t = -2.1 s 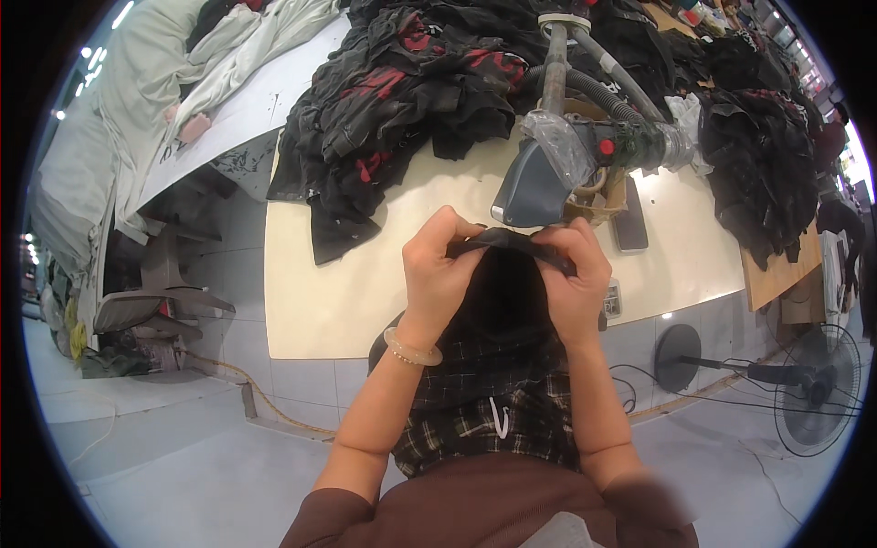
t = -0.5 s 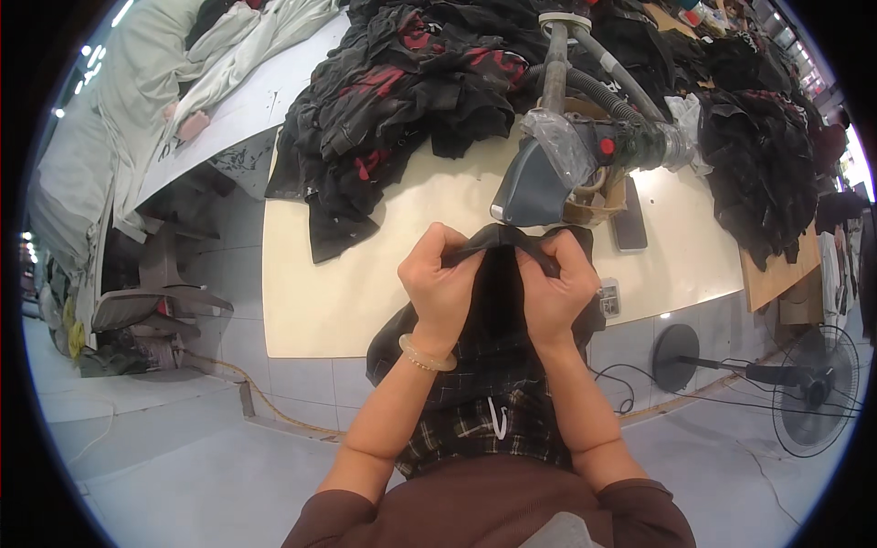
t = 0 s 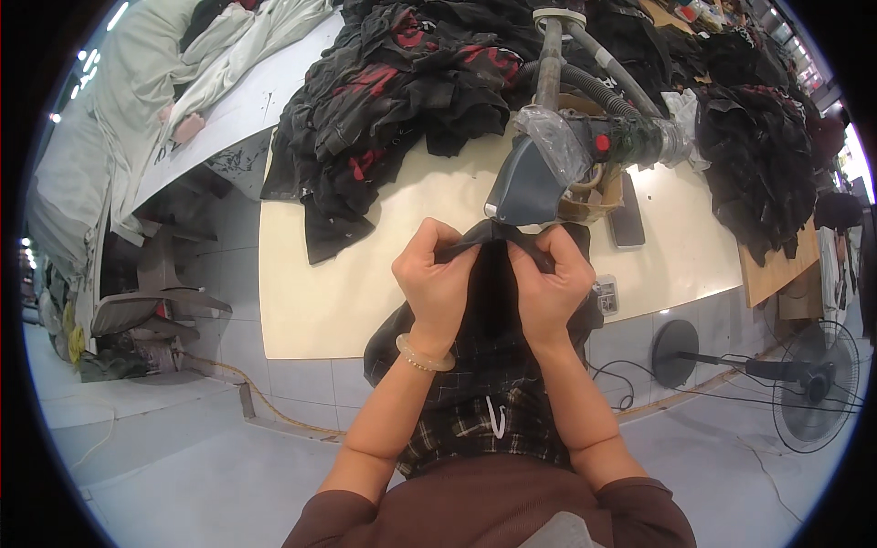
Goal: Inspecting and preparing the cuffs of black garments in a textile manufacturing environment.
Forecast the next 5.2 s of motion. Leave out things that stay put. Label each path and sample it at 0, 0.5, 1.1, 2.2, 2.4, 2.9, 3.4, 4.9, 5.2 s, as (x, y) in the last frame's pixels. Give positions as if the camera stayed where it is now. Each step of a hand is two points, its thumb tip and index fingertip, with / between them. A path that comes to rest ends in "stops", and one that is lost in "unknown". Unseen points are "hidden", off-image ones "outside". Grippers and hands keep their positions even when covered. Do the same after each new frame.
black T-shirt with large white lettering and red print: (491, 308) (490, 312) (504, 316) (500, 278) (499, 275) (506, 279) stops
left hand: (475, 235)/(457, 246) (490, 243)/(471, 248) (391, 378)/(374, 360) (449, 335)/(453, 291) (442, 338)/(459, 308) (463, 297)/(468, 293) (496, 289)/(491, 259) (486, 235)/(493, 237) (484, 233)/(490, 236)
right hand: (511, 240)/(533, 255) (524, 248)/(546, 266) (625, 265)/(613, 270) (473, 337)/(479, 304) (511, 314)/(507, 299) (513, 296)/(507, 280) (539, 252)/(514, 250) unknown

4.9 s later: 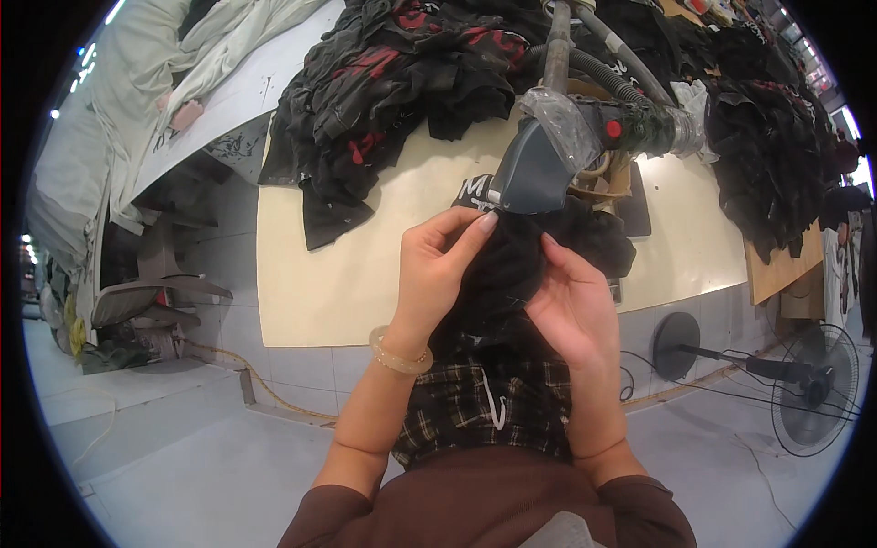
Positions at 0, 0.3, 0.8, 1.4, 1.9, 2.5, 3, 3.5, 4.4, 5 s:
black T-shirt with large white lettering and red print: (510, 267) (511, 267) (512, 263) (505, 265) (465, 270) (477, 270) (490, 281) (504, 284) stops
left hand: (486, 222)/(494, 225) (484, 220)/(491, 223) (496, 266)/(483, 248) (393, 240)/(385, 234) (269, 268)/(265, 262) (434, 260)/(455, 247) (448, 315)/(447, 259) (493, 259)/(485, 241) (480, 225)/(463, 211) (478, 234)/(474, 224)

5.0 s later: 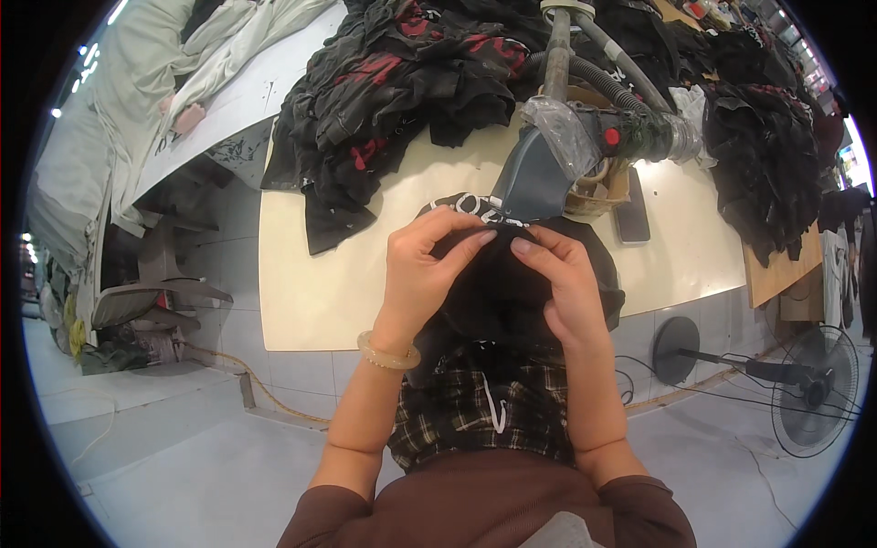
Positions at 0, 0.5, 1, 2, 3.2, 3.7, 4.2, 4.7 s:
left hand: (480, 240)/(476, 230) (483, 231)/(477, 226) (487, 229)/(479, 226) (483, 222)/(465, 225) (499, 263)/(485, 246) (469, 239)/(466, 223) (480, 235)/(470, 227) (479, 227)/(471, 224)
right hand: (515, 246)/(504, 234) (540, 244)/(521, 228) (542, 245)/(525, 230) (540, 245)/(523, 225) (539, 256)/(543, 247) (537, 241)/(561, 249) (528, 236)/(555, 243) (531, 233)/(559, 242)

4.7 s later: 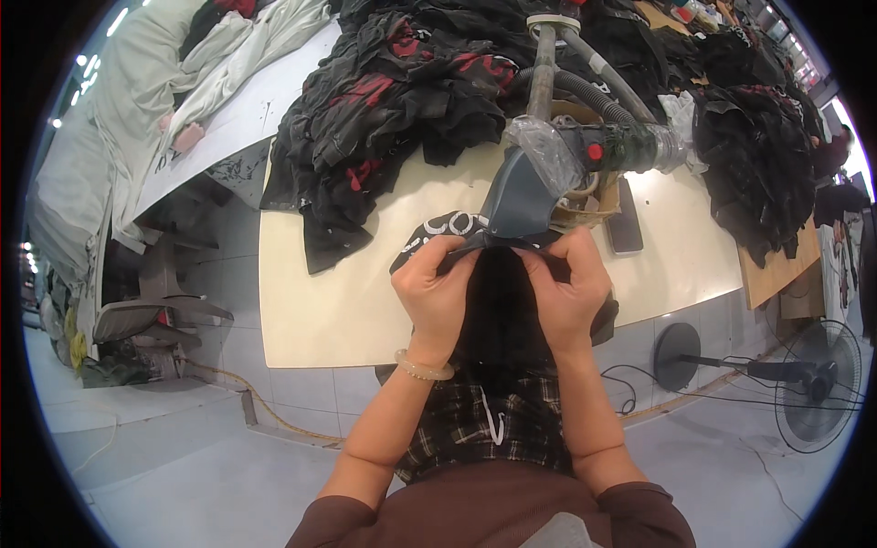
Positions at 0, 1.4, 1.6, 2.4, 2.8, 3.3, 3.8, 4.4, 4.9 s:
black T-shirt with large white lettering and red print: (499, 301) (601, 313) hidden hidden hidden hidden hidden hidden hidden
black T-shirt with white grid and USERNAME print: (364, 104) (364, 104) (364, 104) (364, 104) (343, 119) (197, 355) (473, 351) (468, 347) (439, 322)
left hand: (474, 245)/(466, 243) (323, 256)/(324, 255) (333, 251)/(334, 251) (333, 186)/(324, 198) (341, 138)/(330, 124) (119, 268)/(155, 221) (320, 249)/(348, 250) (347, 265)/(357, 245) (524, 380)/(527, 302)
right hand: (525, 249)/(551, 258) (688, 279)/(683, 258) unknown

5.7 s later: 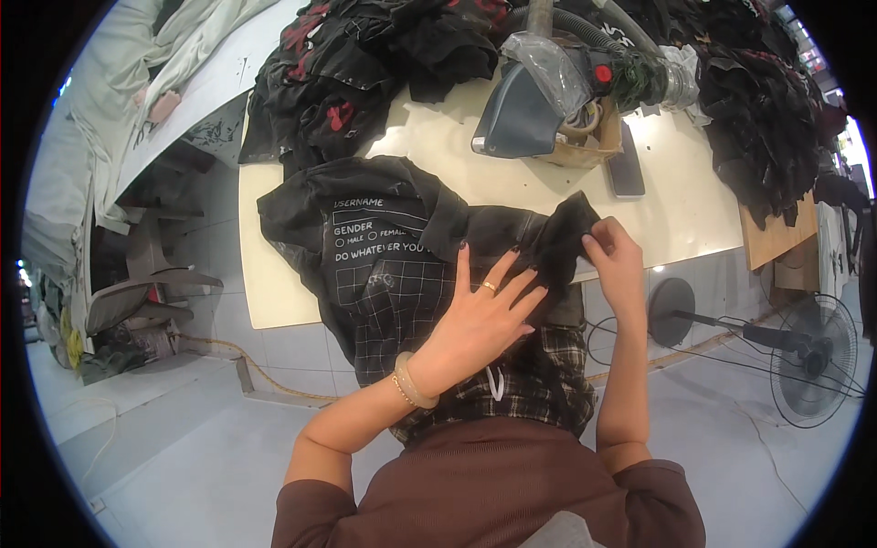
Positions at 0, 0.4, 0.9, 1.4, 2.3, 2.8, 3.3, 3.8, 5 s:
black T-shirt with white grid and USERNAME print: (422, 267) (419, 267) (415, 266) (413, 269) (412, 267) (412, 267) (412, 267) (412, 267) (389, 258)
left hand: (527, 331)/(539, 290) (538, 285)/(523, 241) (526, 288)/(525, 246) (552, 324)/(552, 270) (555, 376)/(585, 308) (554, 369)/(582, 303) (553, 359)/(582, 304) (547, 352)/(572, 305) (433, 228)/(438, 227)
right hand: (586, 239)/(590, 242) (574, 227)/(568, 233) (599, 246)/(604, 252) (582, 240)/(582, 239) (517, 313)/(502, 299) (511, 310)/(495, 296) (516, 309)/(505, 302) (529, 299)/(523, 295) (586, 229)/(581, 228)

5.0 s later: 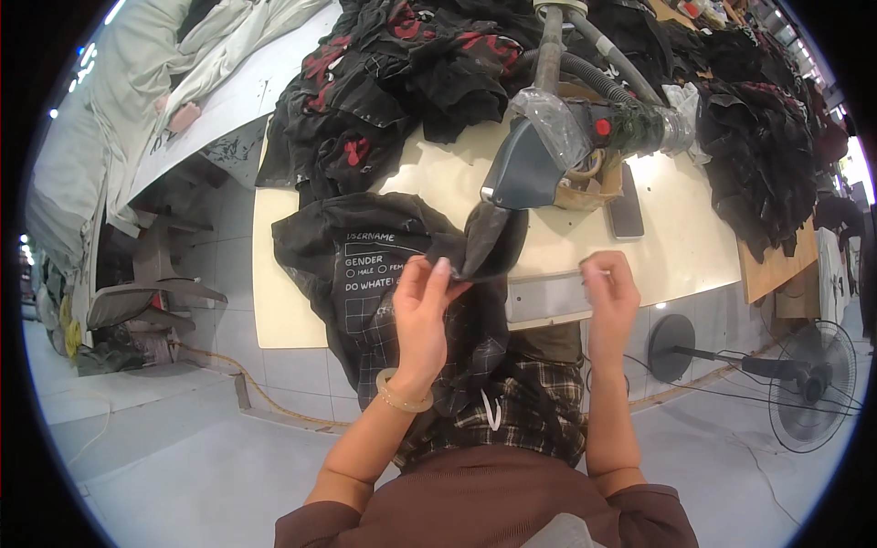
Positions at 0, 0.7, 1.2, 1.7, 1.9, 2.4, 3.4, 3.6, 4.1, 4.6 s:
black T-shirt with white grid and USERNAME print: (397, 290) (401, 293) (408, 296) (413, 294) stops
left hand: (440, 265)/(446, 264) (491, 287)/(486, 287) (458, 282)/(466, 277) (467, 228)/(481, 228) (472, 241)/(471, 224) (476, 228)/(472, 218) (481, 220)/(464, 219) (479, 220)/(461, 219) (479, 217)/(456, 220) (475, 216)/(454, 219)
right hand: (584, 269)/(579, 267) (504, 302)/(508, 288) (564, 258)/(571, 258) (525, 245)/(508, 236) (532, 229)/(510, 229) (534, 224)/(508, 218) (535, 238)/(503, 227) (533, 237)/(503, 228) (532, 227)/(499, 223) unknown

